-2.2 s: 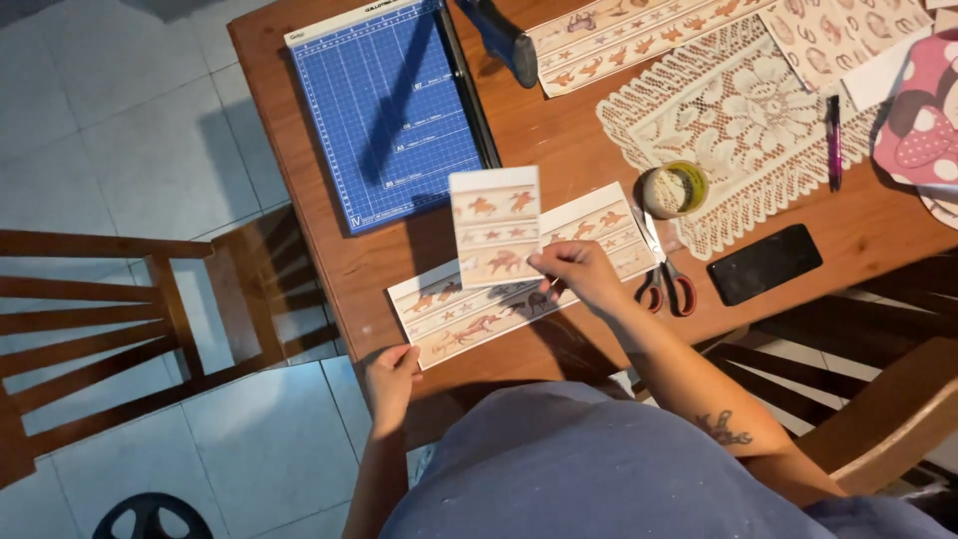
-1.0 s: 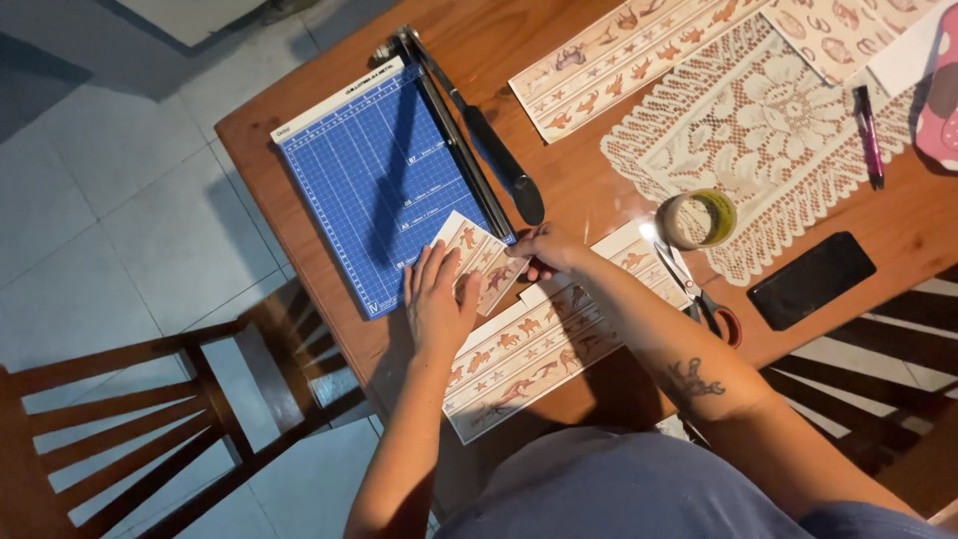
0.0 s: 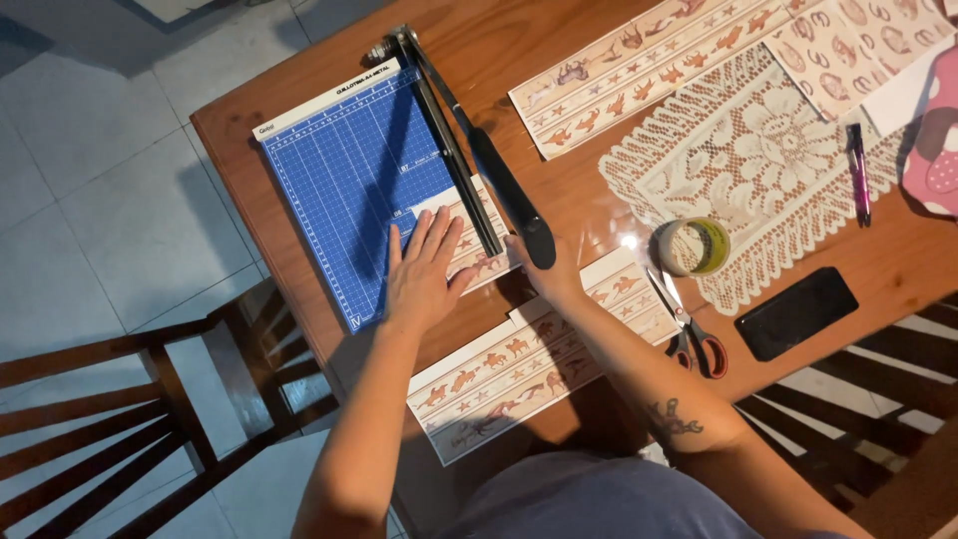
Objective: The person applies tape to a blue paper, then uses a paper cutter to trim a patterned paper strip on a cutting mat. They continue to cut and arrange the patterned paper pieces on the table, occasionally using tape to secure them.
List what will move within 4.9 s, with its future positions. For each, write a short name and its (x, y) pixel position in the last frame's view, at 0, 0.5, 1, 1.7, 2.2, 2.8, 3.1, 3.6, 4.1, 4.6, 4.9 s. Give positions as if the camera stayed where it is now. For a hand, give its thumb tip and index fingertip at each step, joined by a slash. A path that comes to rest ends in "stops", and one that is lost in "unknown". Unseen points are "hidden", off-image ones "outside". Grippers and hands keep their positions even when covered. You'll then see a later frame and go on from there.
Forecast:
small patterned paper piece: (465, 235) (454, 217) stops
left hand: (478, 268)/(461, 218) (462, 250)/(449, 199) (453, 245)/(442, 197) stops
right hand: (507, 235)/(517, 257) (482, 178)/(493, 191) (467, 153)/(472, 162) (454, 148)/(465, 162) (457, 153)/(465, 165) (473, 183)/(477, 191) (489, 211)/(494, 219) stops

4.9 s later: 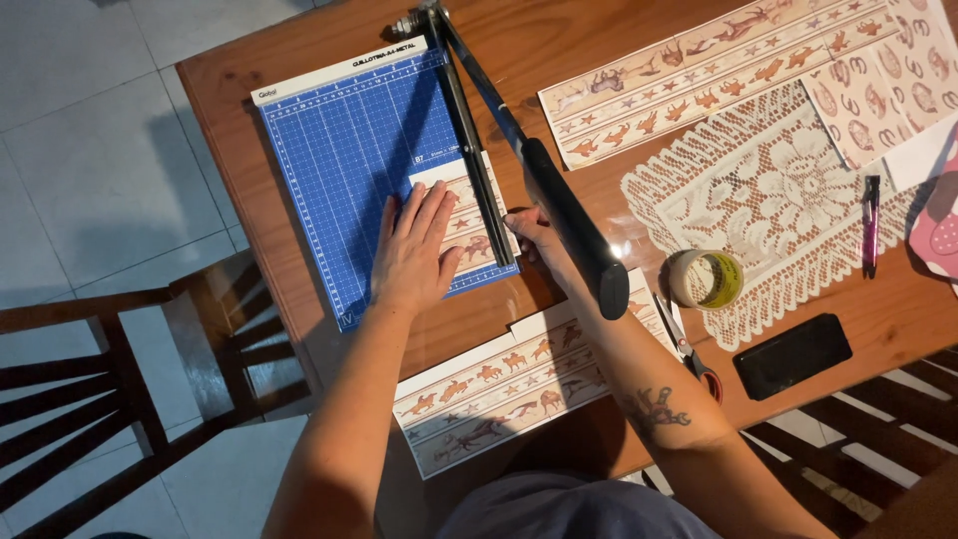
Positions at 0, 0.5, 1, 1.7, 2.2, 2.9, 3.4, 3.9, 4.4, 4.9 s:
long patterned paper strip with pale blue back: (527, 374) (527, 374) (527, 374) (527, 374) (527, 374) (527, 374) (532, 384) (546, 389) (545, 419) (560, 381)
paper cutter blade arm with black handle: (549, 183) (535, 223) (545, 295) (554, 258) stops
left hand: (463, 247)/(452, 193) (456, 250)/(449, 197) (466, 251)/(453, 195) (467, 251)/(453, 195) (464, 249)/(455, 193) (359, 397)/(340, 370) (469, 485)/(458, 452) (454, 484)/(463, 465) outside (483, 460)/(451, 415)
right hand: (504, 218)/(514, 228) (602, 317)/(561, 253) (544, 351)/(557, 303) (518, 215)/(526, 208) outside/(719, 538) (694, 511)/(699, 518) (643, 395)/(642, 381) (565, 456)/(565, 397) (596, 472)/(568, 426) (580, 375)/(560, 373)

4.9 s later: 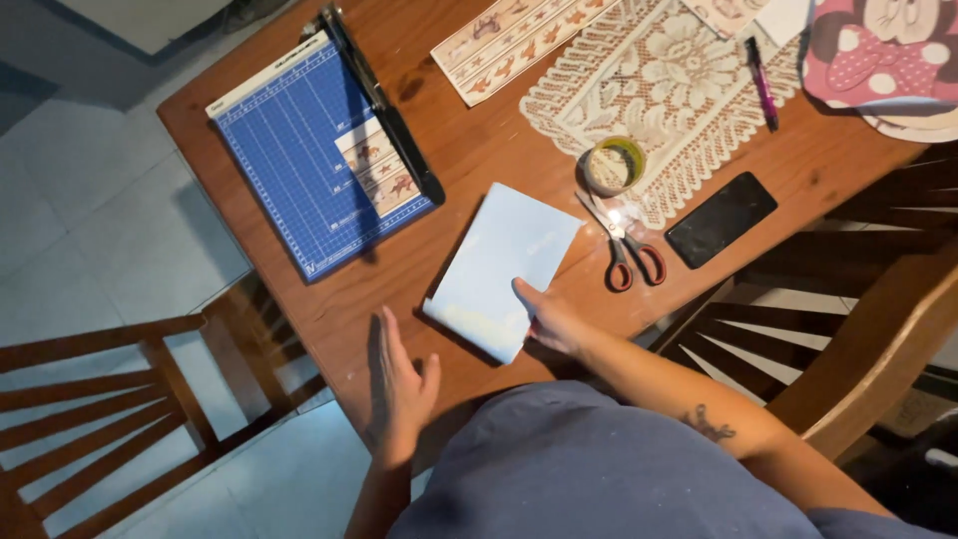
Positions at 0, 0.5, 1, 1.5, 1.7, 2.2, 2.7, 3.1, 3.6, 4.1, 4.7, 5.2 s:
long patterned paper strip with pale blue back: (494, 281) (493, 276) (471, 294) stops
masking tape roll: (612, 166) (612, 166) (612, 166) (612, 166) (612, 166) (612, 166) (619, 157) (562, 215) (539, 312) (521, 331) (465, 311) (463, 324)
left hand: (433, 355)/(389, 313) (415, 343)/(404, 336) (409, 324)/(396, 320) (451, 319)/(441, 288) (453, 317)/(434, 285) (463, 310)/(430, 282) (484, 330)/(430, 284) (480, 315)/(428, 272) (531, 364)/(531, 361) (505, 374)/(512, 365) (516, 338)/(510, 323) (503, 353)/(495, 362)
right hand: (511, 273)/(505, 283) (532, 249)/(532, 253) (489, 331)/(470, 307) (498, 340)/(472, 320) (514, 351)/(484, 328) (532, 310)/(509, 296) (610, 195)/(616, 164) (575, 254)/(575, 237) (557, 367)/(531, 255) (532, 405)/(511, 272) (507, 334)/(512, 312) (506, 348)/(507, 356)

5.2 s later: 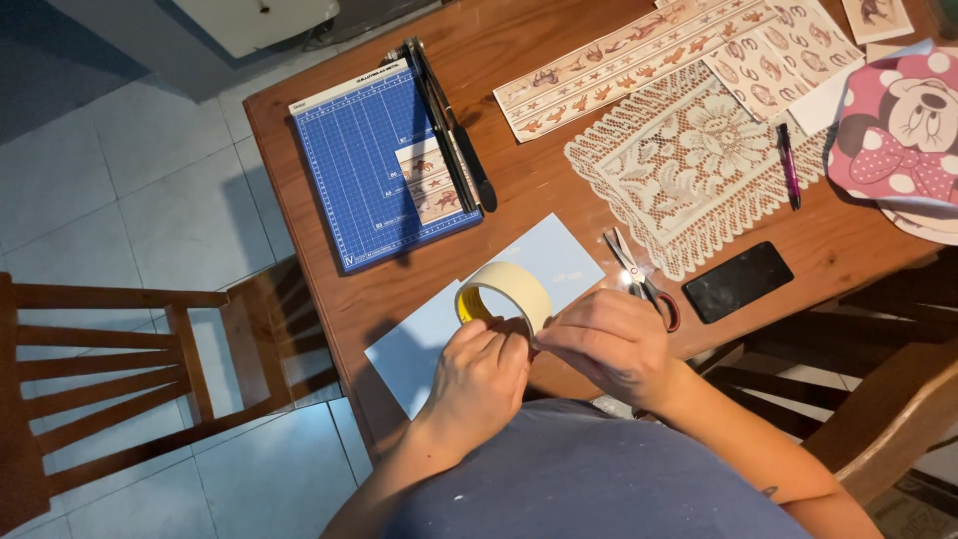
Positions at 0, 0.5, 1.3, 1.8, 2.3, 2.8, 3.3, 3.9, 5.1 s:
masking tape roll: (501, 304) (503, 312) (488, 335) (484, 326) (480, 327) (495, 363) (522, 208) (519, 173) (519, 173)
piece of masking tape: hidden hidden (529, 335) (543, 329) (535, 333) (536, 356) (677, 301) (636, 245) (575, 239)
left hand: (527, 345)/(518, 353) (520, 351)/(508, 380) (512, 358)/(491, 381) (510, 343)/(488, 359) (499, 342)/(485, 360) (505, 355)/(498, 387) (546, 225)/(534, 226) (612, 237)/(605, 231) (555, 226)/(545, 219)
right hand: (537, 330)/(537, 338) (543, 346)/(545, 337) (552, 322)/(550, 320) (580, 311)/(581, 312) (563, 324)/(572, 315) (563, 349)/(571, 354) (727, 310)/(744, 308) (672, 262)/(689, 260) (588, 259)/(595, 262)

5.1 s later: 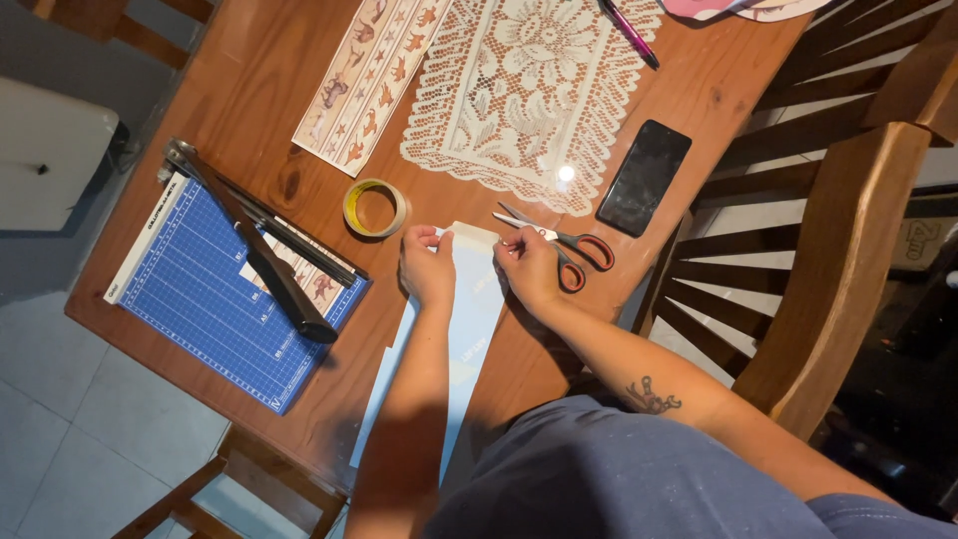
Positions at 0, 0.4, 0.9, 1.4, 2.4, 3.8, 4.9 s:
long patterned paper strip with pale blue back: (457, 337) (457, 337) (457, 337) (438, 362) (442, 381) (404, 401) (388, 405)
paper cutter blade arm with black handle: (271, 273) (271, 273) (271, 273) (271, 273) (271, 273) (271, 273) (227, 283)
piece of masking tape: (474, 237) (472, 236) (477, 236) hidden hidden (469, 317) (469, 317)
left hand: (448, 236)/(434, 235) (446, 241)/(439, 229) (446, 257)/(433, 234) (415, 398)/(363, 380) (407, 448)/(397, 455) (429, 485)/(402, 473) (355, 325)/(340, 306)
right hand: (499, 247)/(508, 246) (503, 248)/(508, 243) (530, 280)/(510, 252) (440, 240)/(428, 244) (490, 267)/(487, 256) (510, 361)/(484, 345) (290, 280)/(251, 224)

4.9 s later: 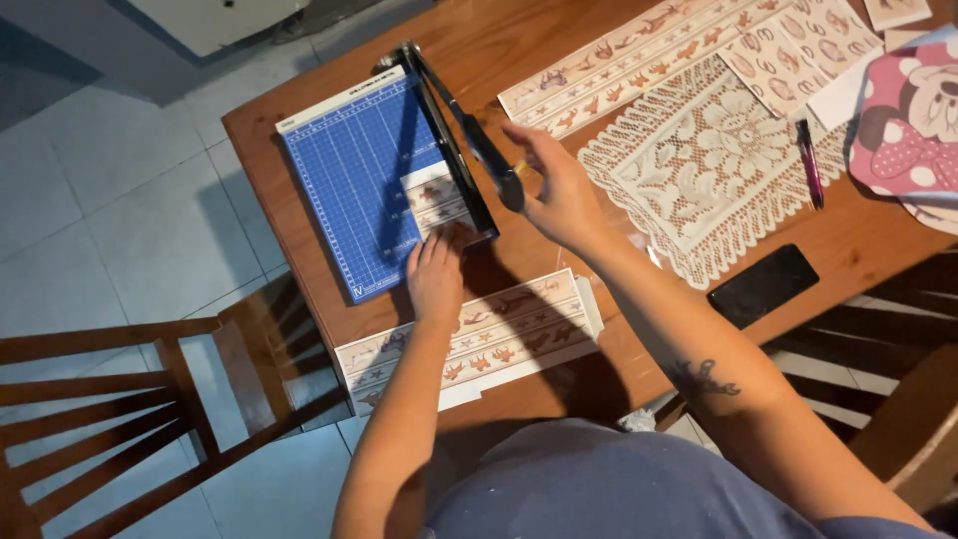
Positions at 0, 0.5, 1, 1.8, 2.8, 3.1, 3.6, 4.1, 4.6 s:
small patterned paper piece: (440, 207) (555, 340) (606, 316) (605, 305) (607, 296) stops
paper cutter blade arm with black handle: (485, 151) (505, 163) stops
left hand: (458, 262)/(458, 239) (520, 356)/(528, 356) (552, 329)/(555, 316) (567, 329)/(568, 306) (559, 312)/(567, 295) (559, 312)/(568, 293) (564, 313)/(573, 290) (570, 313)/(568, 287) (572, 314)/(571, 283)
right hand: (498, 184)/(507, 123) (549, 297)/(556, 267) (629, 320)/(631, 323) (626, 302)/(627, 310) (623, 289)/(626, 301) stops

